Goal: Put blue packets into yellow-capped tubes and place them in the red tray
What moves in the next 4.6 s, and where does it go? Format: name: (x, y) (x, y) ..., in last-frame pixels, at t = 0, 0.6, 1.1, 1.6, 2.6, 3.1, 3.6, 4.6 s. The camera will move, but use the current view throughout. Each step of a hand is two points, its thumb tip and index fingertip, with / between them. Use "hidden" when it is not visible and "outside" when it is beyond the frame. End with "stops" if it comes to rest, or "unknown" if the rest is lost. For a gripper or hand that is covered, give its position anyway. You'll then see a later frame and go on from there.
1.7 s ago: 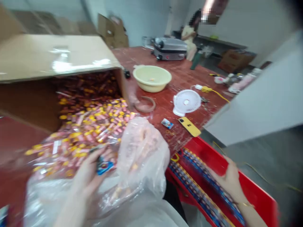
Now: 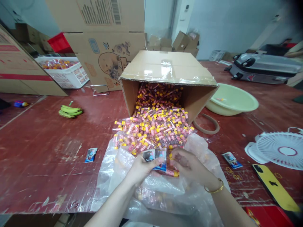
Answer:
stack of blue packets: (155, 158) (160, 161) (160, 161) (159, 160) (170, 163) (166, 159) (163, 155) (160, 161)
yellow-capped pink tube: (172, 157) (182, 143) (181, 144) (171, 158) (199, 167) outside hidden hidden
left hand: (165, 158)/(163, 158) (171, 163)/(169, 159) (174, 166)/(166, 167) (173, 158)/(172, 159) (179, 158)/(178, 155) unknown
right hand: (173, 159)/(172, 160) (187, 147)/(187, 143) (187, 149)/(186, 145) (173, 157)/(173, 151) (193, 177)/(208, 158) outside unknown

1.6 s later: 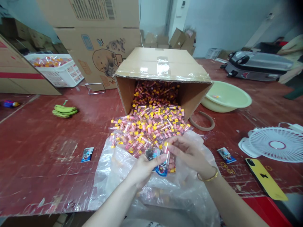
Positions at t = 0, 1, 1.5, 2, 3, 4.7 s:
stack of blue packets: (154, 158) (165, 160) (162, 156) (159, 152) (156, 159) hidden
yellow-capped pink tube: (166, 154) (194, 163) outside hidden hidden hidden
left hand: (168, 155)/(168, 156) (174, 155)/(173, 152) unknown
right hand: (168, 154)/(168, 148) (188, 173)/(202, 154) outside unknown

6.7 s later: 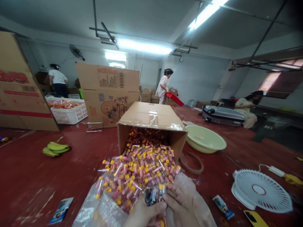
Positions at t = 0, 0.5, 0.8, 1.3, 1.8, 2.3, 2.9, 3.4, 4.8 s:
stack of blue packets: (151, 197) (158, 206) (162, 208) (163, 213) outside outside outside outside outside
yellow-capped pink tube: (162, 194) (171, 210) (175, 209) (177, 212) (182, 224) outside outside hidden hidden
left hand: (164, 200)/(161, 200) (177, 218)/(173, 207) (183, 226)/(178, 211) outside outside outside outside outside outside
right hand: (166, 195)/(166, 187) outside/(176, 183) outside/(180, 184) outside/(182, 186) outside/(185, 197) outside outside unknown

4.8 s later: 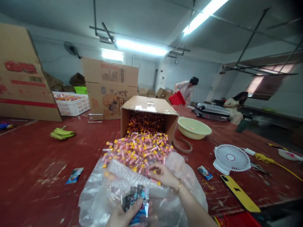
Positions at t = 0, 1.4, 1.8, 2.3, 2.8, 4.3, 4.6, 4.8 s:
stack of blue packets: (136, 203) outside outside outside (171, 226) outside outside (158, 222)
yellow-capped pink tube: (152, 172) (185, 205) (184, 208) (178, 221) outside outside hidden hidden
left hand: (144, 196)/(146, 197) outside outside (179, 226)/outside (185, 226)/(184, 226) outside outside (167, 217)/(167, 217)
right hand: (148, 170)/(149, 168) (188, 208)/(191, 201) (188, 214)/(190, 211) (182, 210)/(183, 212) outside/(182, 219) outside outside (164, 171)/(162, 169)

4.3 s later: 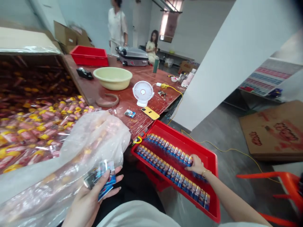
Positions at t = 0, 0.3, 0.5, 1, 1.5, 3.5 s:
stack of blue packets: (101, 178) (82, 190) (41, 217) outside outside (20, 223)
yellow-capped pink tube: hidden hidden hidden hidden (30, 171) (52, 203)
left hand: (113, 172)/(113, 167) (90, 181)/(99, 176) (46, 205)/(67, 193) (17, 217)/(47, 203) (35, 215)/(43, 209) (41, 202)/(64, 188)
right hand: (188, 169)/(191, 158) (158, 148)/(159, 139) (57, 151)/(55, 150) (49, 138)/(58, 133) (26, 182)/(32, 155) outside/(52, 193)

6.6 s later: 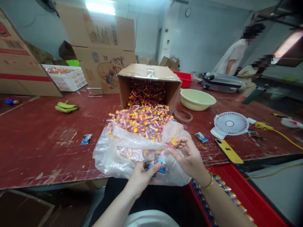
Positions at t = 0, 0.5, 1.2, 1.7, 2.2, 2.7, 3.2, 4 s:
stack of blue packets: (155, 165) (154, 167) (152, 169) (155, 167) (157, 167) (160, 164) (174, 169) hidden
yellow-capped pink tube: (173, 144) (168, 148) (164, 156) (168, 166) (169, 168) (176, 167) outside hidden
left hand: (163, 164)/(163, 165) (164, 170)/(161, 169) (164, 167)/(165, 168) (170, 165)/(171, 164) (172, 168)/(172, 166) (173, 164)/(173, 162) (187, 171)/(181, 165) unknown
right hand: (171, 150)/(175, 144) (167, 153)/(169, 147) (165, 153)/(169, 149) (159, 180)/(168, 161) (162, 182)/(170, 163) (169, 178)/(178, 158) outside (214, 162)/(214, 156)

